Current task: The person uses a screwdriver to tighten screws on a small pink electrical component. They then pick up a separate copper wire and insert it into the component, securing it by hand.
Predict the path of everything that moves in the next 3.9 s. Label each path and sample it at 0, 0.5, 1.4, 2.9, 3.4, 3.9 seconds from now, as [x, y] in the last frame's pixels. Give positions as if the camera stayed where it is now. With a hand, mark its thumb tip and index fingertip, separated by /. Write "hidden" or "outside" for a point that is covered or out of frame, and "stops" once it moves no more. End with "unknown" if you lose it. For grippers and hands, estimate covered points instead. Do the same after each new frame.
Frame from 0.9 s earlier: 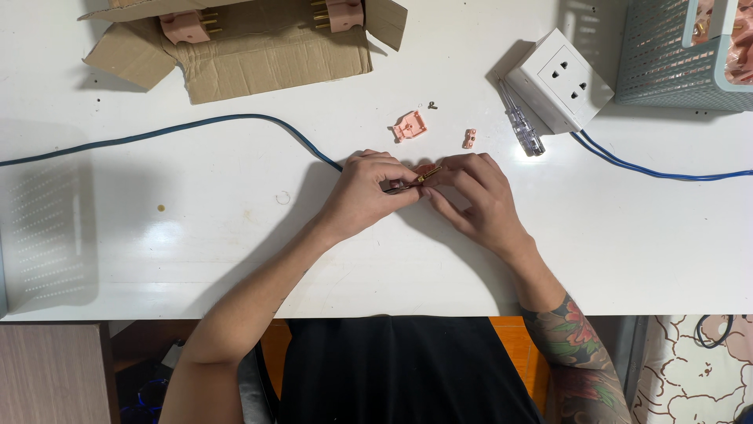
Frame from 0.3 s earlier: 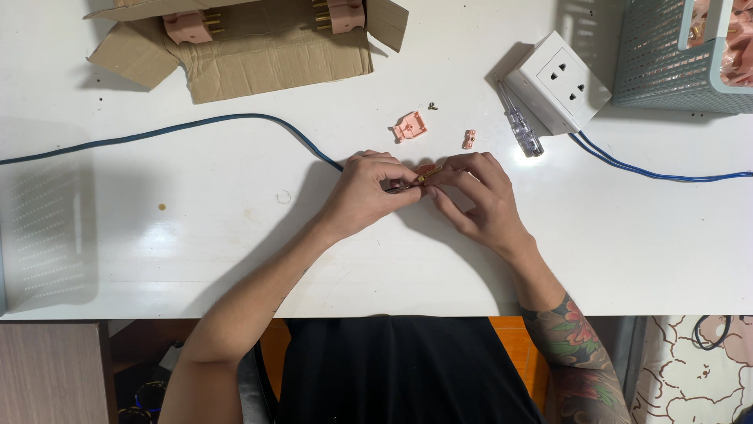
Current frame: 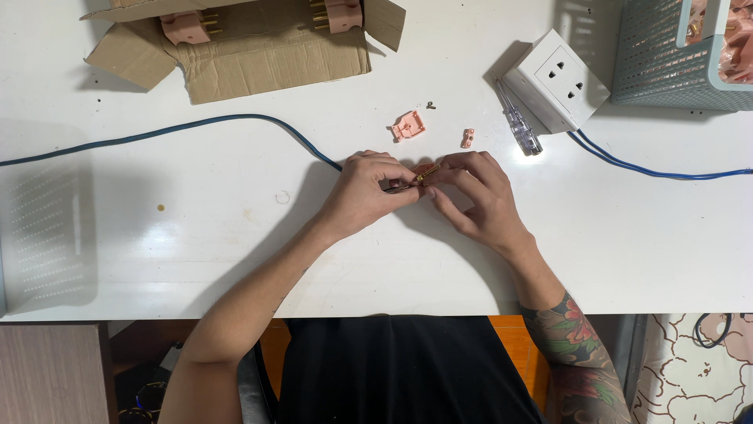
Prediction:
dark teal power cable: [200, 121] [201, 121] [203, 120] [201, 121] [200, 121] [181, 134]
right hand: [427, 188]/[429, 180] [431, 185]/[431, 179] [437, 179]/[434, 173] [432, 183]/[433, 178] [428, 178]/[428, 177] [442, 175]/[445, 162]

